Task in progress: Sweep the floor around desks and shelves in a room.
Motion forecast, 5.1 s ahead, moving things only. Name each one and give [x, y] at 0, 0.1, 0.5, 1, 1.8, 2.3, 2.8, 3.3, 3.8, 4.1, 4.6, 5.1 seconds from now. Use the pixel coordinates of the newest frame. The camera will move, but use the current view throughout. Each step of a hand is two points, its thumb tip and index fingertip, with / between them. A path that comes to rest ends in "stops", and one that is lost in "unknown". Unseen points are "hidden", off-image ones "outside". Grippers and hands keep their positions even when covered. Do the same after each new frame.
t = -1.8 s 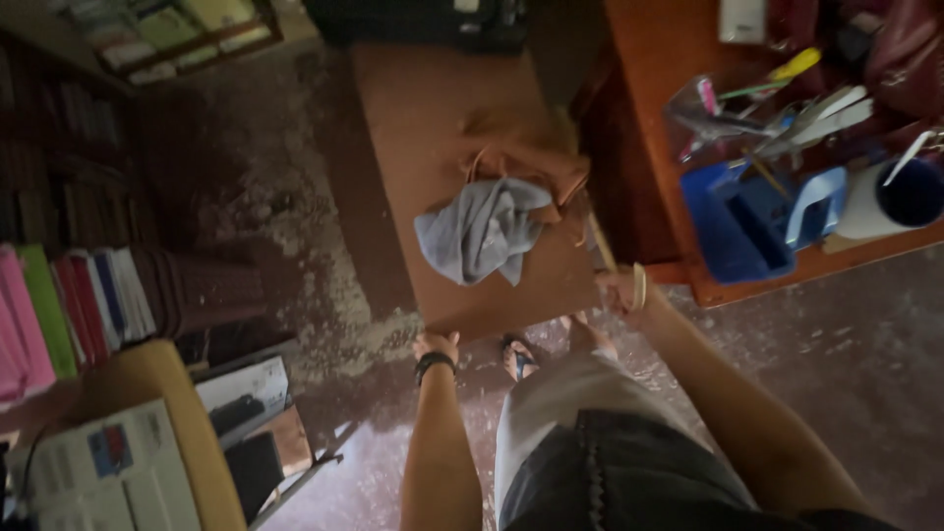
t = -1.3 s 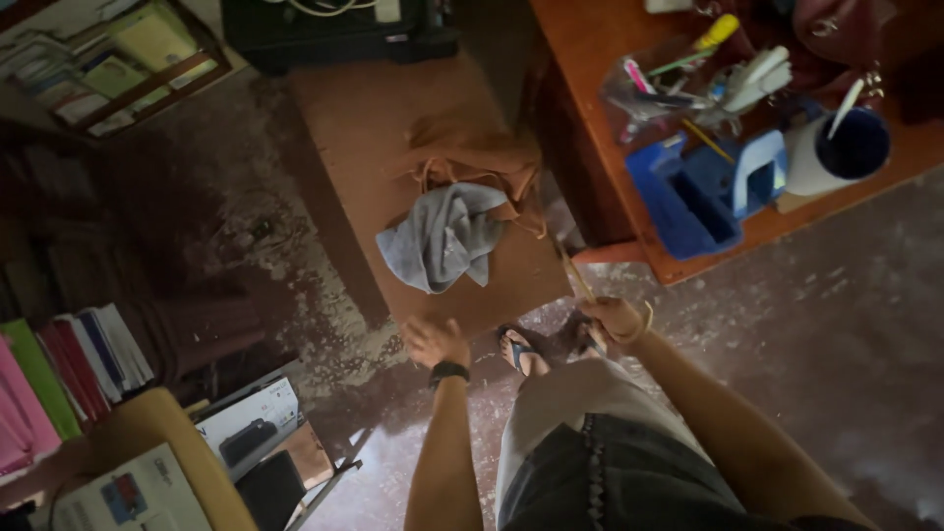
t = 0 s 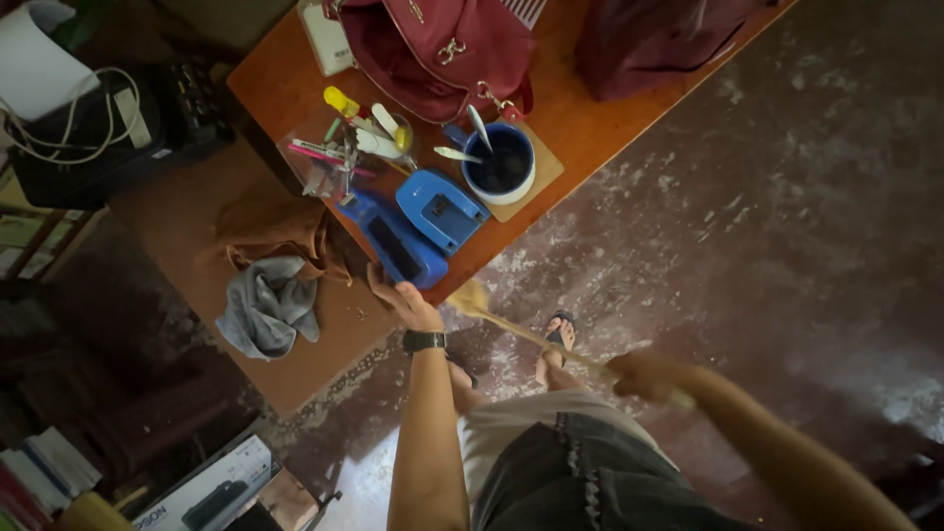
yellow grass broom with hooked handle: [531, 336] [535, 333] [597, 240] [579, 275] [686, 247] [843, 296] [801, 274] [908, 64] [930, 116] outside [772, 127] outside
left hand: [395, 288]/[371, 263] [405, 284]/[370, 261] [441, 278]/[367, 270] [440, 274]/[367, 267] [580, 293]/[522, 282] [784, 239]/[721, 191] [852, 169]/[827, 122] [891, 18]/outside outside outside outside outside
right hand: [611, 392]/[594, 382] [623, 381]/[607, 374] [618, 263]/[607, 269] [613, 346]/[613, 337] [676, 283]/[682, 291] [783, 326]/[780, 328] [779, 258]/[781, 264] [875, 126]/[869, 121] [884, 144]/[886, 144] outside [860, 122]/[843, 131] [895, 69]/[894, 69]

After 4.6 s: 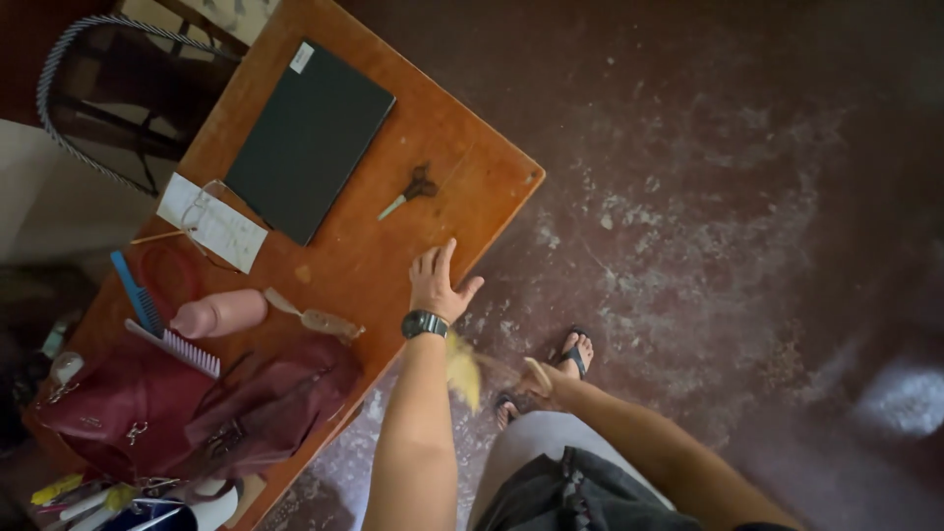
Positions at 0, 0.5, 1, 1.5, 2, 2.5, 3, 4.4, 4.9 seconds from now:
yellow grass broom with hooked handle: [487, 369] [614, 202] [557, 207] [625, 76] outside outside outside outside [80, 78]
left hand: [480, 278]/[450, 237] [478, 281]/[448, 239] [476, 279]/[447, 239] [467, 245]/[443, 220] [493, 74]/[467, 67] [420, 9]/[376, 2] outside outside outside
right hand: [558, 359]/[554, 360] [604, 285]/[609, 279] [578, 246]/[577, 245] [661, 138]/[653, 146] [652, 8]/[657, 10] outside outside outside [86, 33]/[89, 43]

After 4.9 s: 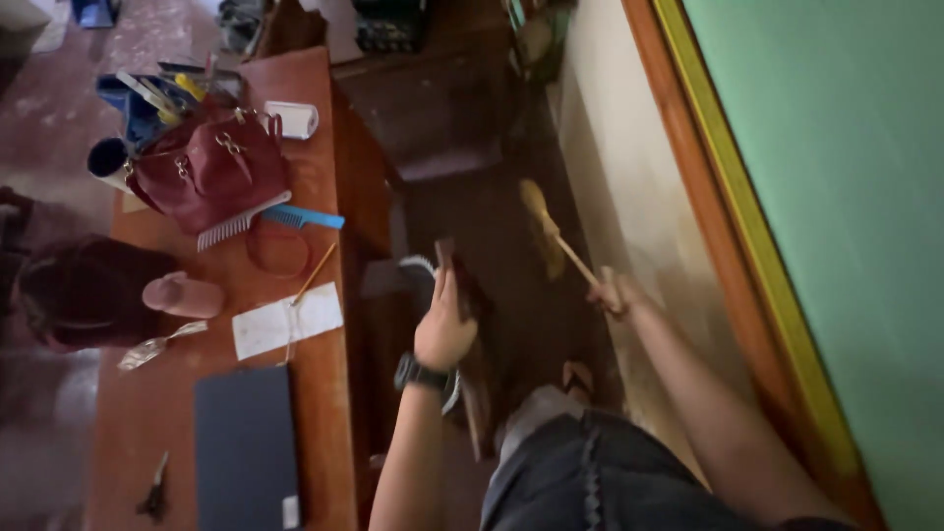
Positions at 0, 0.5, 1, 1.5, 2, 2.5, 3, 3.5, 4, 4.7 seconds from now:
yellow grass broom with hooked handle: [566, 251] [548, 158] [542, 110] [456, 227] [435, 189] [416, 239] [430, 250] [432, 213] [451, 230] [422, 188]
left hand: [469, 321]/[443, 268] [466, 284]/[449, 257] [447, 255]/[420, 238] [448, 240]/[414, 253] [446, 240]/[407, 253] [429, 248]/[398, 266] [430, 258]/[398, 280] [423, 300]/[398, 325] stops
right hand: [595, 290]/[594, 281] [554, 195]/[565, 205] [542, 154]/[543, 155] [484, 220]/[489, 224] [479, 202]/[474, 200] [438, 249]/[442, 239] [459, 232]/[454, 224] [465, 180]/[454, 184] [452, 222]/[450, 217] [440, 190]/[439, 188]

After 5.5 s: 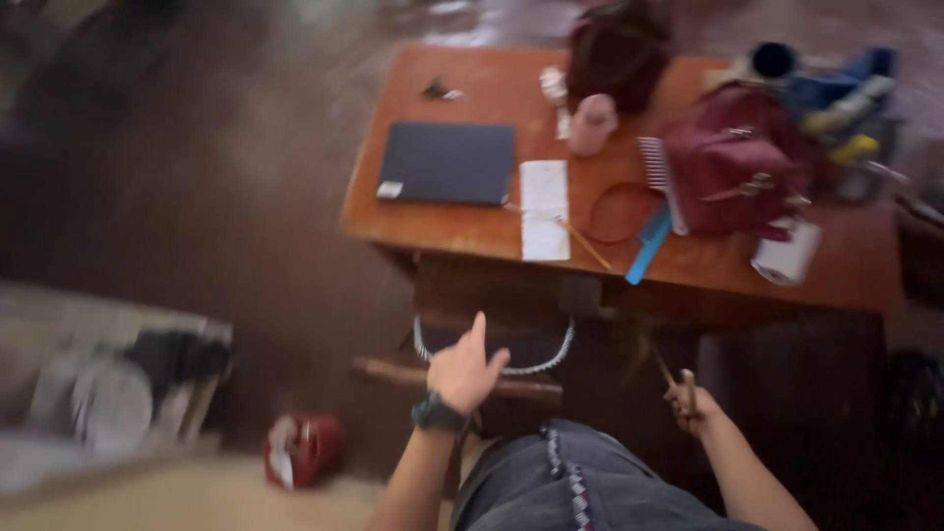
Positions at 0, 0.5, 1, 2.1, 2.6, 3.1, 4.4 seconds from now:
yellow grass broom with hooked handle: [659, 363] [604, 393] [577, 401] [509, 422] [491, 412] [439, 424] [347, 340]
left hand: [505, 354]/[475, 312] [507, 385]/[523, 344] [495, 380]/[516, 336] [370, 352]/[396, 339] [363, 343]/[393, 329] [296, 288]/[328, 280] [246, 253]/[275, 243]
right hand: [664, 390]/[666, 390] [595, 422]/[590, 428] [586, 422]/[578, 427] [528, 446]/[518, 439] [504, 452]/[492, 436] [409, 440]/[413, 441] [319, 385]/[316, 386]

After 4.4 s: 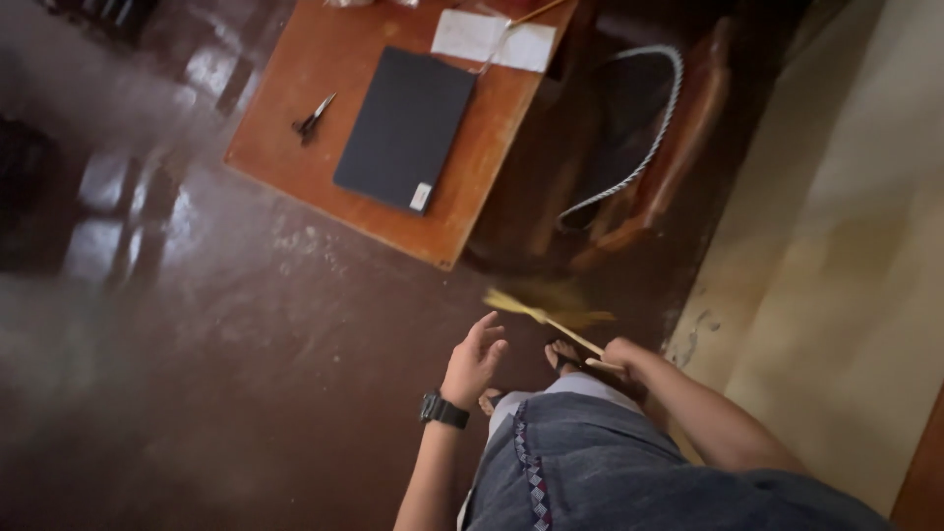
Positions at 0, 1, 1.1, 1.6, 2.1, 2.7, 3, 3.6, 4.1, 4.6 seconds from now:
yellow grass broom with hooked handle: [561, 326] [515, 282] [522, 276] [444, 360] [405, 294] [336, 458] [277, 377] [314, 284] [255, 472] [143, 501]
left hand: [503, 344]/[493, 313] [440, 428]/[429, 405] [445, 432]/[434, 410] [420, 420]/[405, 394] [383, 455]/[368, 432] [336, 477]/[319, 459] [307, 454]/[307, 464] [210, 449]/[186, 449] outside outside
right hand: [608, 360]/[607, 365] [509, 309]/[509, 310] [522, 302]/[522, 300] [489, 393]/[494, 398] [454, 350]/[453, 348] [387, 426]/[391, 432] [355, 364]/[357, 364] [338, 297]/[337, 296] [282, 457]/[280, 456] [196, 456]/[195, 459]

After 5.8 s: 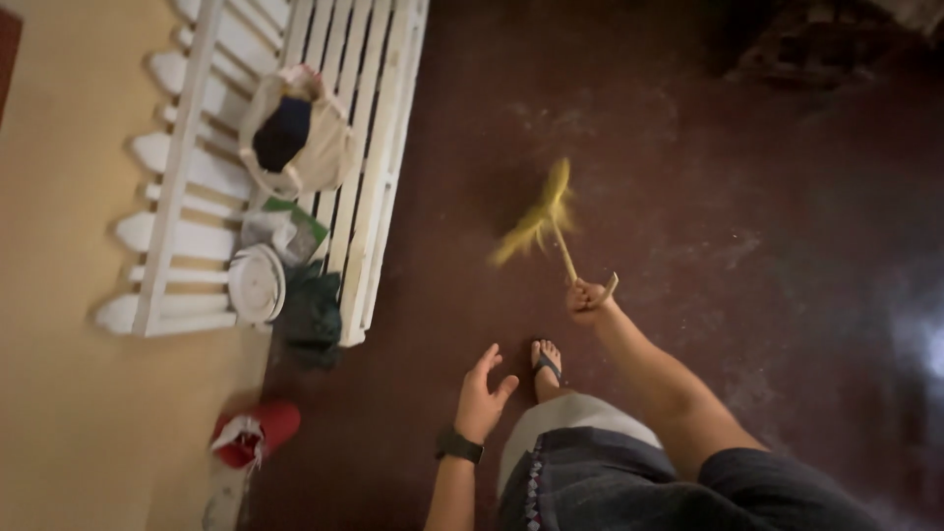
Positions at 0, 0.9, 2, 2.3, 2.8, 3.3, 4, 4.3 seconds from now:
yellow grass broom with hooked handle: [559, 236] [444, 472] [326, 447] [214, 463] [300, 413] [288, 461] [422, 230] [480, 194]
left hand: [518, 379]/[496, 345] [458, 489]/[424, 475] [367, 475]/[335, 475] [308, 524]/[283, 517] outside [281, 530]/[253, 525] [332, 430]/[310, 415] [376, 338]/[352, 318]
right hand: [575, 282]/[573, 285] [469, 455]/[478, 457] [387, 443]/[391, 443] [289, 466]/[294, 471] [321, 432]/[320, 435] [345, 448]/[346, 459] [442, 273]/[451, 279] [488, 279]/[493, 278]

